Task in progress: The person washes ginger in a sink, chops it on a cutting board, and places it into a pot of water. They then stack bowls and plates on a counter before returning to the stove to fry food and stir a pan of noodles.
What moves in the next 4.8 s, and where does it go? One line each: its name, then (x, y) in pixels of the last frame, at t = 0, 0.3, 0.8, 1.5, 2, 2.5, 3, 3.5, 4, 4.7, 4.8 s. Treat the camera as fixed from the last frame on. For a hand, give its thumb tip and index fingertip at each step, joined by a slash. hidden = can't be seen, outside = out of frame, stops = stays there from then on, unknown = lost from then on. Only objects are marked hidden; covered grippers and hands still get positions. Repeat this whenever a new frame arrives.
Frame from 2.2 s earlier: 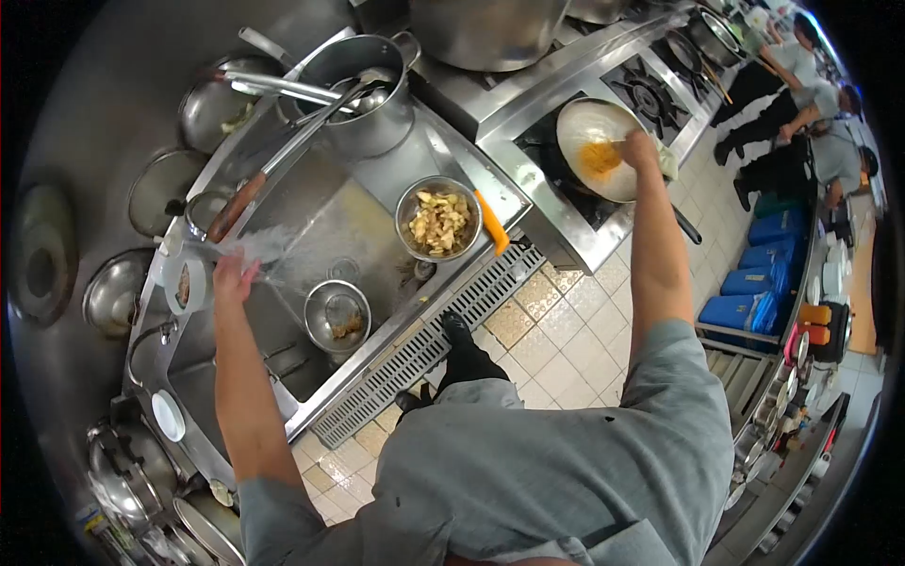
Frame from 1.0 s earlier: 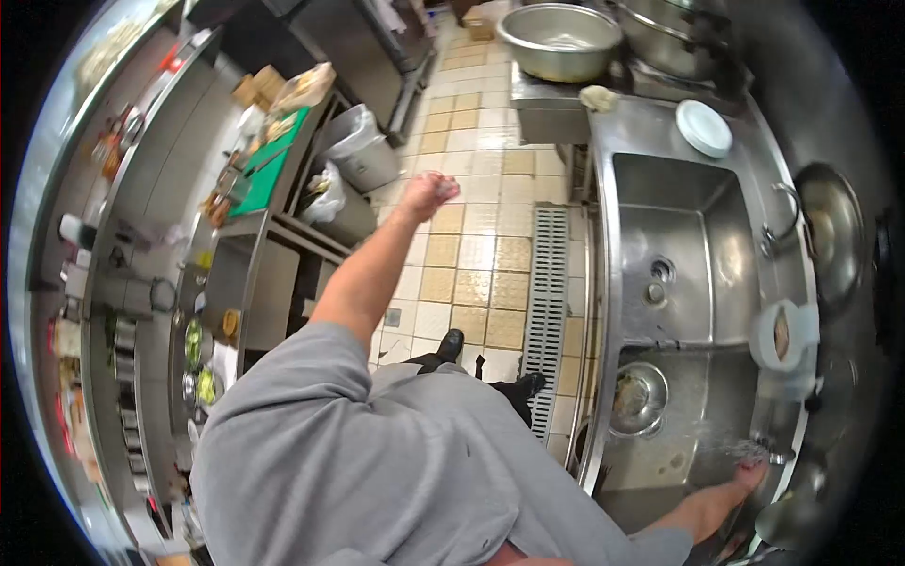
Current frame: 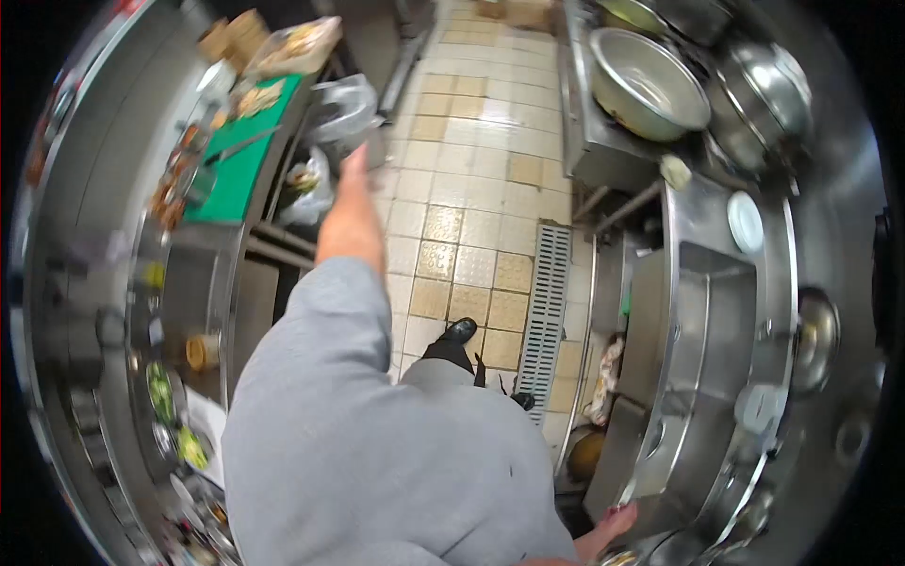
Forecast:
small steel bowl of ginger pieces: (619, 559) (619, 559) (619, 559) (619, 563) (640, 563) stops
long steel ladle with wooden handle: (702, 557) (702, 557) (702, 557) (702, 557) (702, 557) outside outside outside outside outside outside
left hand: (366, 139)/(364, 149) (411, 237)/(413, 242) (568, 325)/(564, 317) (617, 562)/(615, 555) (712, 547)/(696, 559) outside outside outside/(570, 565) (529, 452)/(528, 444) outside outside
right hand: (637, 497)/(634, 496) (577, 497)/(570, 501) (452, 532)/(449, 528) outside outside outside outside outside outside outside outside

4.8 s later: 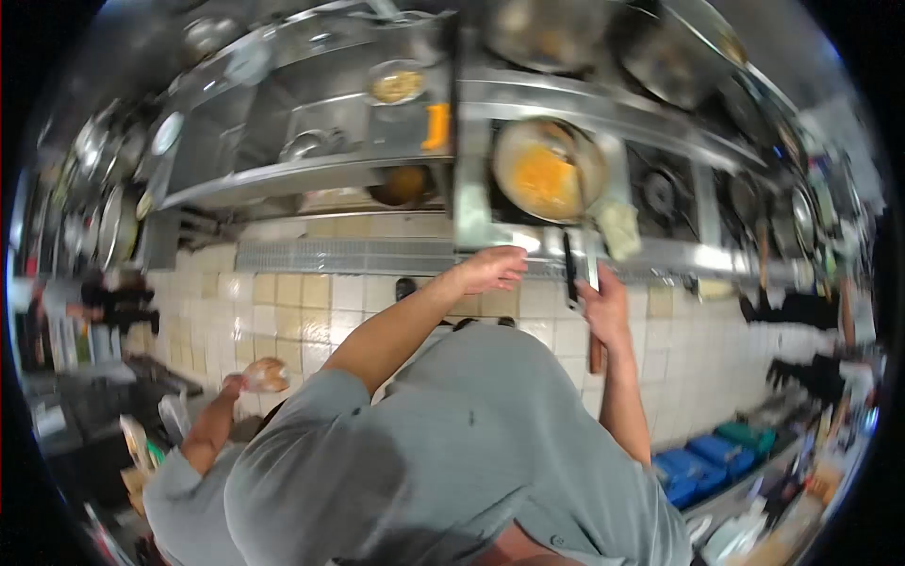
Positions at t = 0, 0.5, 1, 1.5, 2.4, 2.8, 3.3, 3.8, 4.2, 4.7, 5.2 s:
long steel ladle with wooden handle: (587, 243) (635, 216) (612, 211) stops
purple cleaning cloth: (756, 489) (756, 489) (756, 489) (756, 489) (756, 489) (773, 479) stops
round white plate: hidden hidden hidden (733, 543) (733, 543) (738, 544) (764, 524) (781, 510) stops
white paper napkin: hidden hidden hidden hidden (762, 524) (762, 524) (762, 530) (768, 529) (774, 524) (759, 502) (759, 495)
large white bowl: hidden hidden hidden outside outside outside outside outside outside outside (764, 515)
left hand: (517, 250)/(522, 252) (571, 256)/(571, 254) (425, 351)/(428, 346) (618, 357)/(612, 354) (766, 473)/(766, 471) (765, 493)/(766, 491) (765, 523)/(761, 528) (770, 525)/(770, 525) (782, 518)/(781, 519) (763, 506)/(758, 506) (759, 500)/(756, 505)
right hand: (582, 277)/(583, 261) (625, 241)/(625, 235) (676, 332)/(688, 328) (638, 483)/(632, 484) (741, 537)/(738, 535) (729, 549)/(721, 553) (750, 521)/(745, 524) (740, 528)/(737, 529) (725, 565)/outside outside (769, 504)/(768, 507)

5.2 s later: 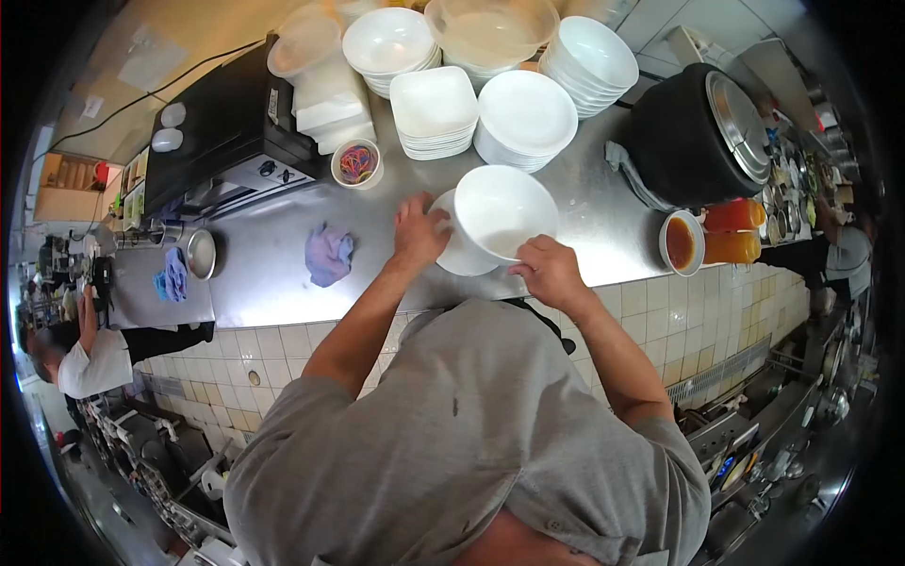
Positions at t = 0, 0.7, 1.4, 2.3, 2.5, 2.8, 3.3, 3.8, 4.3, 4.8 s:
large white bowl: (505, 214) (485, 224) hidden hidden hidden hidden hidden hidden hidden hidden
left hand: (449, 224)/(444, 205) (411, 212)/(412, 203) (652, 426)/(659, 423) (666, 396)/(664, 391) (665, 358)/(666, 354) (677, 378)/(677, 373) (663, 391)/(661, 386) (659, 389)/(657, 384) (658, 385)/(656, 378) (657, 392)/(656, 387)
right hand: (516, 263)/(525, 254) (495, 270)/(489, 254) (506, 515)/(502, 513) outside outside outside outside outside outside outside

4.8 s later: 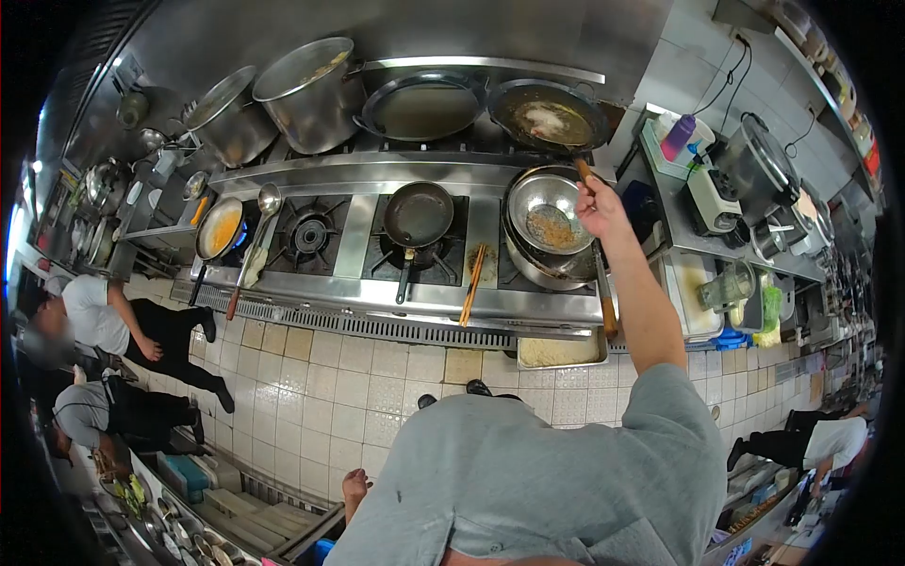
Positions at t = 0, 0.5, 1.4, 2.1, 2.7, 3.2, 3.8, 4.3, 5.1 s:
mesh skimmer with wooden handle: (563, 130) (552, 125) (568, 130) (602, 96) (610, 105) (580, 109) (591, 110) (614, 125) (560, 196)
fried chicken leg: (544, 122) (544, 122) (563, 114) (533, 117) stops
left hand: (363, 466)/(363, 465) (368, 469)/(371, 473) (344, 451)/(345, 450) (377, 459)/(378, 460) (383, 467)/(382, 466) (387, 473)/(386, 474) (390, 474)/(388, 474) (361, 438)/(360, 437) (311, 425)/(314, 425)
right hand: (587, 174)/(581, 181) (547, 158)/(543, 165) (591, 177)/(593, 183) (629, 184)/(635, 185) (628, 184)/(628, 187) (601, 169)/(600, 171) (619, 177)/(614, 178) (639, 227)/(632, 233) (539, 358)/(548, 341)

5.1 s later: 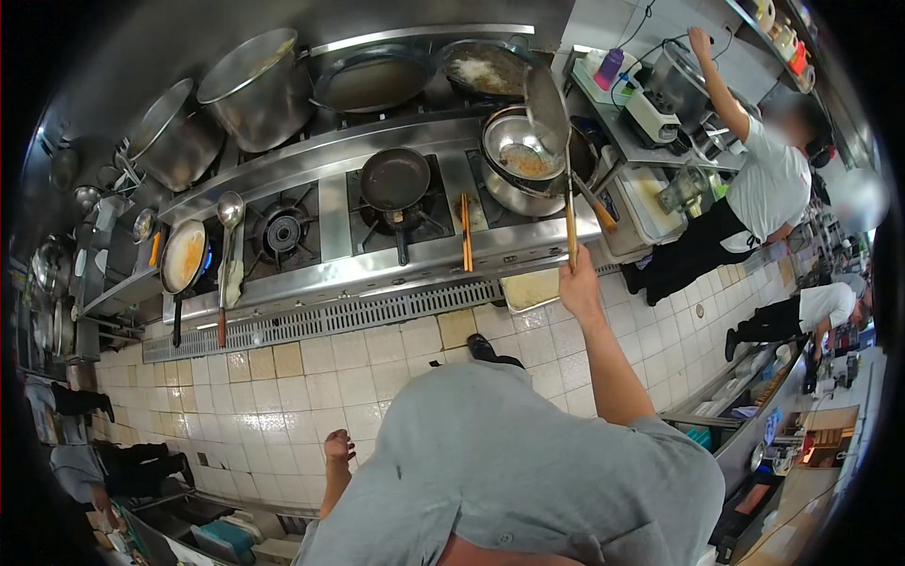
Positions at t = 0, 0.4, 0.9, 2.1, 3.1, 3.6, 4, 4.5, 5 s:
long steel ladle with wooden handle: (225, 266) (225, 266) (225, 266) (225, 266) (225, 258) (205, 251) (177, 290) (177, 288) (189, 274)
mesh skimmer with wooden handle: (549, 119) (577, 78) (550, 55) (501, 72) hidden hidden hidden hidden hidden
left hand: (345, 427)/(346, 426) (377, 430)/(377, 430) (434, 419)/(428, 420) (424, 450)/(421, 451) (273, 500)/(277, 498) (235, 467)/(238, 467) (160, 352)/(169, 349) (166, 321)/(170, 326) (164, 320)/(170, 325)
right hand: (568, 262)/(571, 244) (613, 188)/(614, 192) (587, 107)/(587, 109) (541, 112)/(532, 95) (208, 277)/(207, 288) (197, 277)/(197, 264) (157, 300)/(158, 304) (158, 311)/(160, 313) (172, 296)/(174, 292)

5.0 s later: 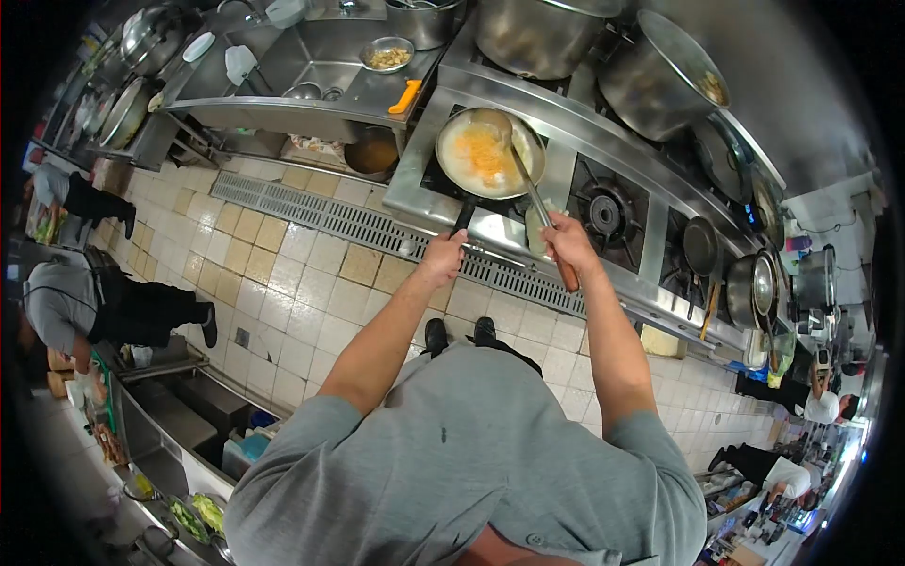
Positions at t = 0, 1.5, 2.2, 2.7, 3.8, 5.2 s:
long steel ladle with wooden handle: (534, 197) (521, 209) (540, 231) stops
mesh skimmer with wooden handle: hidden hidden (793, 247) (799, 246) (800, 330) (748, 262)
fried chicken leg: (771, 218) (771, 218) (771, 218) (775, 221) (789, 307) (748, 261)
left hand: (465, 228)/(465, 238) (516, 285)/(524, 287) (562, 293)/(575, 292) (509, 397)/(503, 396) (548, 482)/(538, 479) (647, 502)/(638, 503)
right hand: (545, 226)/(541, 218) (526, 252)/(533, 228) (799, 312)/(789, 310) (790, 265)/(786, 267) (773, 360)/(767, 362) (719, 338)/(717, 339)

